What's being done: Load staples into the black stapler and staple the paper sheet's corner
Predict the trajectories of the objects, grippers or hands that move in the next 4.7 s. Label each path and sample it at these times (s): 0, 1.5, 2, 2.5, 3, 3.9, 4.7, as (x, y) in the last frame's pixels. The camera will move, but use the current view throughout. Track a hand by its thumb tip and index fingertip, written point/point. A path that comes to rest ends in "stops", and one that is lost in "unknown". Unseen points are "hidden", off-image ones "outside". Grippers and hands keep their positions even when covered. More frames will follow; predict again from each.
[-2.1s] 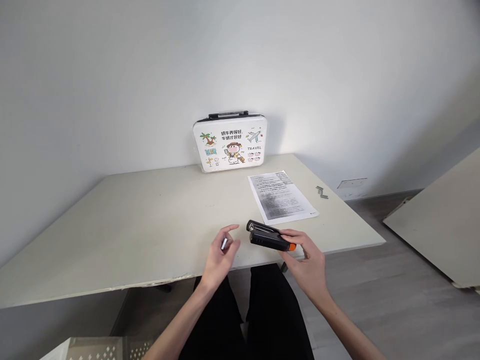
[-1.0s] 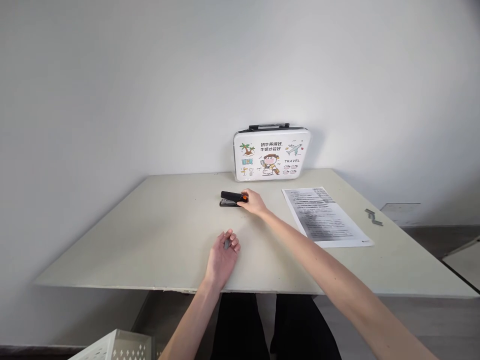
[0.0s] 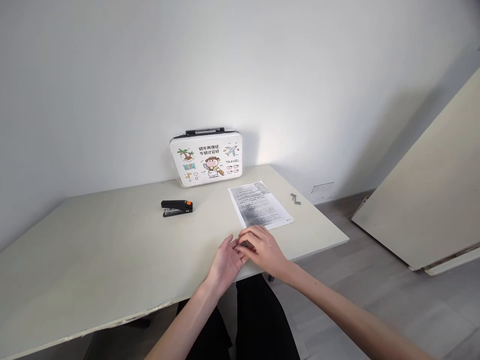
left hand: (237, 234)/(246, 237) (130, 251)/(128, 242) (129, 253)/(123, 244) stops
right hand: (238, 247)/(238, 246) (297, 219)/(298, 220) (298, 222)/(299, 223) stops

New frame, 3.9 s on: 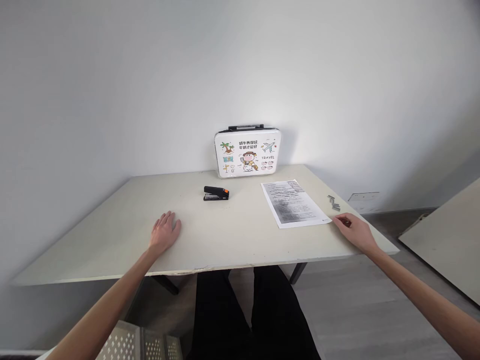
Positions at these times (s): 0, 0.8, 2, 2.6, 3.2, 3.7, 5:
right hand: (334, 220)/(335, 222) (335, 220)/(336, 222) (330, 199)/(332, 200) (328, 204)/(331, 204) (334, 202)/(339, 205) (327, 207)/(330, 208) unknown

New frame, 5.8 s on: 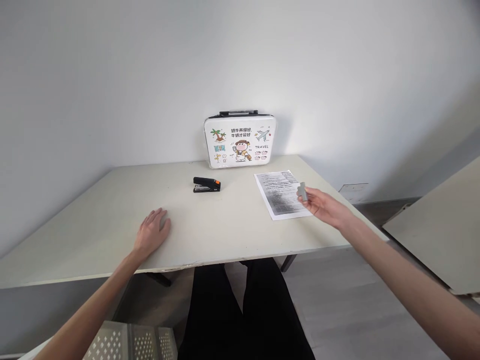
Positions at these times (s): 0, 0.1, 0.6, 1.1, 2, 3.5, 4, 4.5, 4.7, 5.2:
bunch of loose staple pieces: (302, 191) (289, 201) (212, 264) (213, 282) hidden hidden hidden hidden hidden hidden
left hand: (169, 221)/(168, 214) (178, 226)/(179, 220) (211, 247)/(226, 245) (212, 259)/(216, 258) outside outside outside outside outside outside
right hand: (303, 189)/(301, 190) (289, 196)/(287, 197) (215, 273)/(210, 265) (228, 285)/(216, 280) outside outside outside outside outside outside

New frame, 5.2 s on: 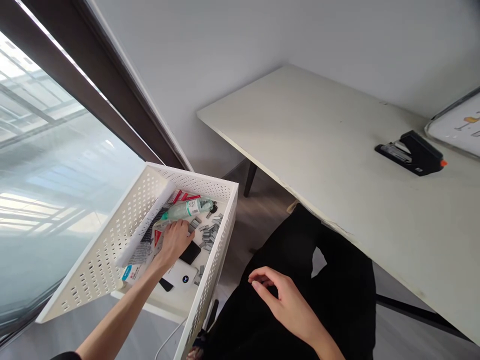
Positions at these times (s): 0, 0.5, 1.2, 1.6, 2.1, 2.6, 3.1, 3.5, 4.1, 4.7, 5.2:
small open staple box: (194, 224) (191, 223) (403, 219) (392, 213) (382, 209) (378, 209) (372, 208) (362, 206) (358, 205) (359, 206) (374, 207)
left hand: (191, 232)/(189, 228) (189, 230)/(188, 217) (378, 220)/(387, 212) (366, 214)/(370, 205) (358, 211)/(371, 206) (359, 217)/(363, 206) (359, 216)/(361, 207) (353, 211)/(361, 206) (350, 210)/(362, 201) (353, 212)/(362, 200) (357, 215)/(359, 199)
right hand: (253, 281)/(247, 281) (266, 277)/(258, 278) (428, 238)/(413, 235) (422, 224)/(405, 222) (400, 222)/(388, 221) (400, 217)/(386, 216) (384, 213)/(382, 206) (363, 207)/(372, 201) (367, 209)/(375, 203) (366, 210)/(378, 203) (422, 207)/(436, 202)

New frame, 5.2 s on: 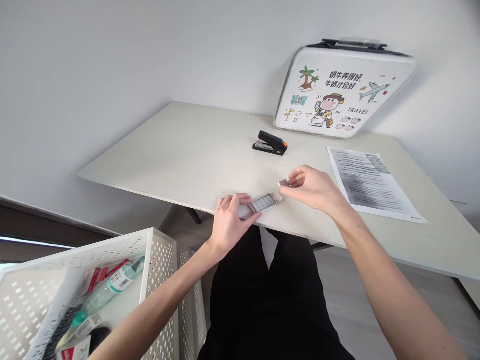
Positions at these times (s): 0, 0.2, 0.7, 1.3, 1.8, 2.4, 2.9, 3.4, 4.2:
small open staple box: (258, 205) (257, 205) (240, 202) (241, 200) (240, 201) (247, 199) (192, 213) (76, 306) (125, 310)
flat block of staples: (284, 183) (298, 183) (299, 187) (300, 188) (301, 188) stops
left hand: (258, 213)/(250, 202) (254, 212)/(248, 201) (237, 209)/(230, 194) (239, 208)/(232, 191) (237, 210)/(229, 192) (248, 204)/(243, 186) (194, 218)/(178, 197) (86, 303)/(63, 299) (129, 310)/(122, 302)
right hand: (282, 190)/(289, 182) (297, 189)/(303, 183) (300, 192)/(303, 182) (302, 193)/(303, 183) (305, 197)/(306, 188) (326, 210)/(326, 203) (326, 212)/(326, 206) (329, 217)/(330, 210) (327, 217)/(327, 211)

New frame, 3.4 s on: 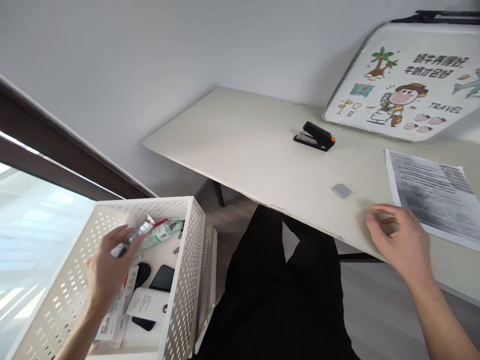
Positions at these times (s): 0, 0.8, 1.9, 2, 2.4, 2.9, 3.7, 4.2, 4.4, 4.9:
black stapler with orange button: (316, 137) (316, 137) (316, 137) (316, 137) (305, 127) (309, 122) (323, 123) (332, 124) stops
small open staple box: (136, 235) (162, 251) hidden hidden hidden hidden hidden hidden hidden hidden
flat block of staples: (341, 190) (341, 190) (336, 176) (334, 171) (330, 153) (312, 138) (313, 135) (307, 132) (302, 127) (299, 125)
left hand: (142, 234)/(128, 228) (165, 253)/(160, 245) (311, 137)/(318, 119) (310, 132)/(312, 108) (305, 133)/(298, 112) (311, 127)/(303, 114) (310, 118)/(314, 106) (314, 136)/(309, 132) (308, 129)/(302, 127) (305, 125)/(299, 122)
right hand: (369, 218)/(371, 212) (366, 217)/(367, 211) (338, 181)/(342, 170) (336, 177)/(339, 169) (329, 159)/(334, 151) (311, 143)/(314, 135) (327, 124)/(331, 119) (337, 126)/(339, 124) (338, 128)/(341, 125) (408, 174)/(412, 164)

